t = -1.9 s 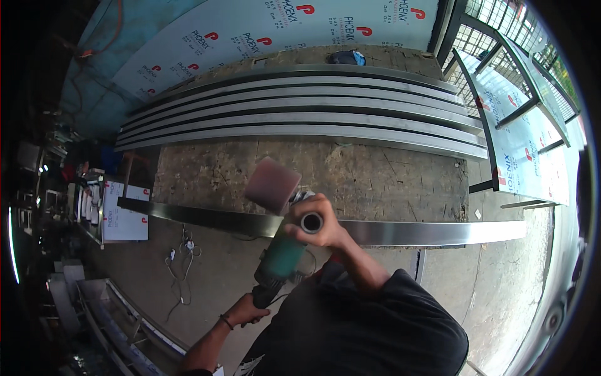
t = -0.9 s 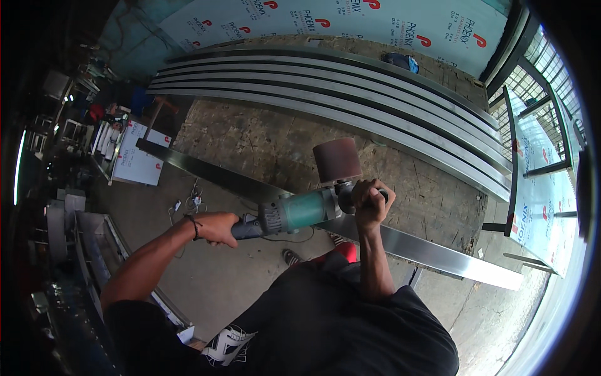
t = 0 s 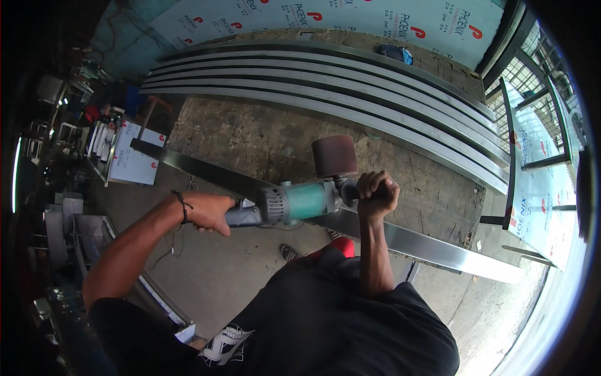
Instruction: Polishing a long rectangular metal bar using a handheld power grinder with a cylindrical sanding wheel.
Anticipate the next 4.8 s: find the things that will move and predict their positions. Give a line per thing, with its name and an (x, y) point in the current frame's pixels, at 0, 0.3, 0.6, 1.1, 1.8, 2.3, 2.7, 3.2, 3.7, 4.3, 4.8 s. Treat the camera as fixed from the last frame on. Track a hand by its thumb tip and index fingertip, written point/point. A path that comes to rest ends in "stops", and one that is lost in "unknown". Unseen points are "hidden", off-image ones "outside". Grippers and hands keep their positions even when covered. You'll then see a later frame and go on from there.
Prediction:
green power grinder with sanding drum: (309, 199) (312, 200) (316, 202) (315, 211) (313, 211) (315, 208) (313, 203) (318, 193) (315, 197) (304, 185) (310, 189)
left hand: (227, 233)/(221, 217) (231, 234)/(224, 218) (237, 242)/(231, 214) (235, 260)/(229, 227) (239, 252)/(234, 223) (243, 244)/(239, 219) (238, 219)/(240, 198) (237, 194)/(241, 178) (241, 190)/(244, 179) (236, 186)/(242, 167) (239, 196)/(254, 171)
right hand: (390, 177)/(375, 186) (395, 178)/(379, 186) (410, 173)/(389, 182) (409, 147)/(391, 166) (390, 142)/(380, 152) (380, 142)/(372, 154) (357, 153)/(346, 161) (289, 180)/(298, 191) (283, 178)/(290, 188) (338, 158)/(334, 175) (353, 166)/(345, 182)

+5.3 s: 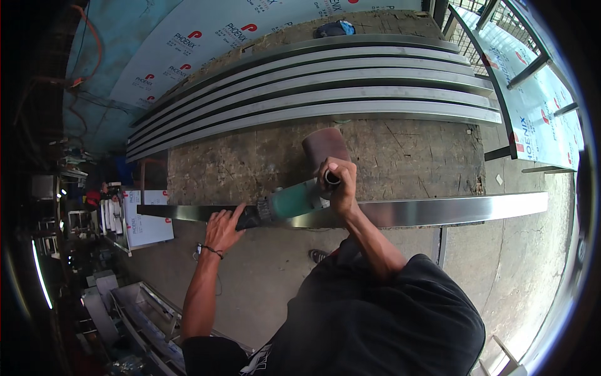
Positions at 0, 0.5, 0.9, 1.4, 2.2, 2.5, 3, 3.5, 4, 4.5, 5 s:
green power grinder with sanding drum: (298, 198) (306, 192) (312, 189) (322, 186) (317, 177) (306, 176) (298, 173) (304, 173) stops
black power cord: (246, 225) (246, 225) (246, 225) (246, 225) (246, 225) (246, 225) (246, 225) (246, 225) (255, 206) (255, 222) (201, 228)
left hand: (241, 228)/(242, 201) (240, 226)/(239, 194) (243, 225)/(241, 192) (253, 222)/(253, 189) (242, 196)/(243, 163) (243, 186)/(246, 159) (250, 177)/(249, 157) (261, 239)/(262, 235) (281, 237)/(285, 223) (275, 235)/(280, 232) (221, 231)/(223, 235)
right hand: (332, 162)/(326, 179) (373, 148)/(356, 163) (383, 146)/(364, 162) (397, 144)/(379, 160) (400, 153)/(379, 171) (363, 160)/(350, 180) (324, 151)/(319, 173) (359, 168)/(369, 160) (345, 305)/(349, 308) (302, 323)/(302, 324) (249, 283)/(257, 283)

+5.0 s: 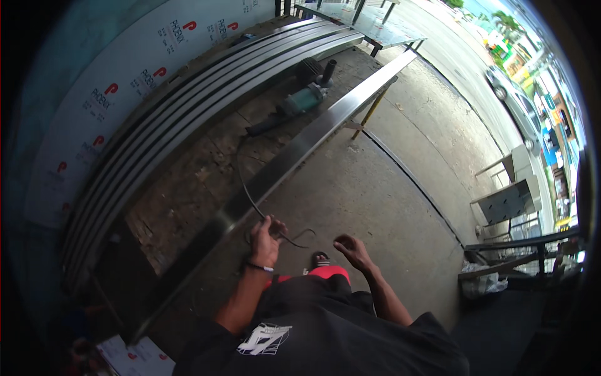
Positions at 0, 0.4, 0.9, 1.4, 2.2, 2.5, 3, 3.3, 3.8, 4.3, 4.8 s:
black power cord: (254, 204) (205, 211) (193, 221) (188, 221) (181, 216) (179, 218) (177, 221) stops
left hand: (266, 214)/(271, 216) (225, 241)/(228, 228) (202, 238)/(214, 233) (195, 235)/(209, 231) (186, 229)/(201, 225) (183, 226)/(199, 223) (180, 223)/(192, 221) stops
right hand: (335, 243)/(338, 240) (150, 312)/(172, 268) (82, 326)/(104, 285) (75, 308)/(99, 276) (73, 298)/(95, 270) (76, 307)/(96, 281) (249, 236)/(233, 207) (265, 234)/(255, 205) (254, 241)/(245, 214) (253, 239)/(245, 208) (260, 229)/(263, 213)

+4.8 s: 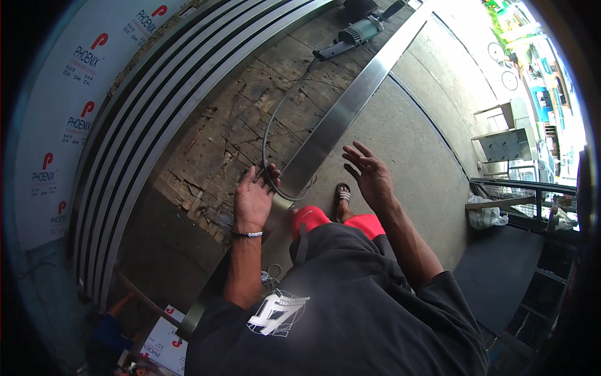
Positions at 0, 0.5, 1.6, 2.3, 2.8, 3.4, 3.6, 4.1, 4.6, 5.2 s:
black power cord: (265, 164) (272, 171) (290, 194) (361, 316) (308, 367) outside outside (325, 267) (270, 185) (270, 185)
left hand: (250, 166)/(264, 161) (260, 164)/(271, 160) (332, 212)/(326, 214) outside/(455, 372) outside outside outside (334, 309)/(314, 313) (367, 234)/(349, 230) (391, 125)/(383, 113)
right hand: (363, 157)/(354, 141) (372, 151)/(367, 139) (393, 161)/(387, 155) (394, 183)/(391, 181) (375, 201)/(372, 196) (382, 213)/(380, 207) (383, 216)/(381, 211) (387, 216)/(385, 213) (405, 201)/(402, 201) (418, 188)/(414, 191)

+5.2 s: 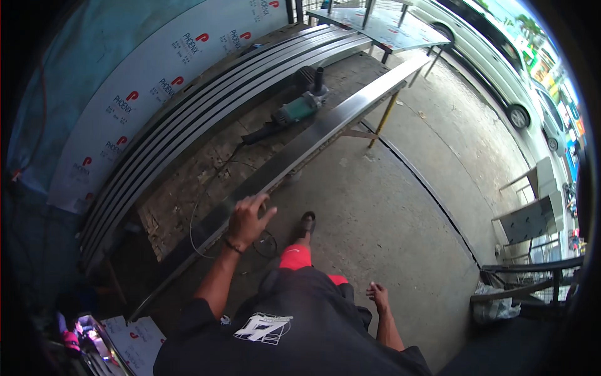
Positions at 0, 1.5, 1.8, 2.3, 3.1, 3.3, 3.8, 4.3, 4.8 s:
green power grinder with sanding drum: (298, 109) (329, 85) (375, 78) (398, 76) (406, 75) (407, 74) (412, 70) (410, 72) (414, 68)
left hand: (274, 209)/(267, 196) (287, 146)/(276, 124) (341, 137)/(329, 117) (374, 120)/(363, 105) (385, 114)/(372, 103) (387, 115)/(373, 103) (395, 103)/(381, 95) (390, 107)/(378, 99) (398, 98)/(384, 90)
right hand: (372, 279)/(369, 282) (342, 49)/(345, 54) (386, 40)/(392, 46) (407, 43)/(412, 48) (411, 48)/(411, 50) (412, 47)/(414, 50) stops

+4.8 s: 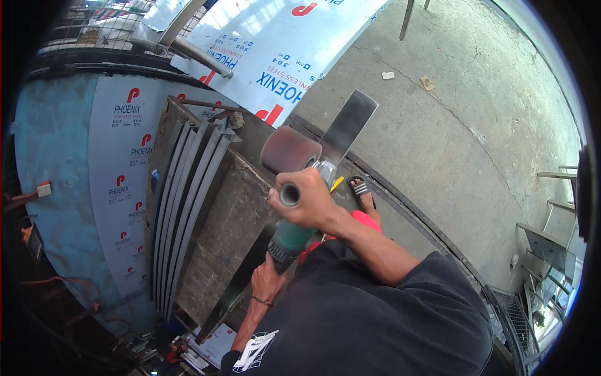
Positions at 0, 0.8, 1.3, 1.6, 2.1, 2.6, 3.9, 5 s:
green power grinder with sanding drum: (296, 230) (281, 250) (285, 244) (286, 244) (318, 198) (301, 220) (257, 243) (311, 223)
left hand: (284, 268)/(267, 253) (272, 283)/(259, 268) (276, 281)/(262, 267) (274, 281)/(260, 265) (301, 244)/(288, 229) (295, 259)/(283, 241) (273, 268)/(254, 255) (302, 261)/(288, 241)
right hand: (272, 192)/(285, 195) (262, 209)/(272, 210) (261, 200)/(272, 201) (265, 204)/(275, 205) (315, 135)/(336, 147) (290, 173)/(309, 184) (220, 244)/(235, 244) (293, 195)/(311, 201)

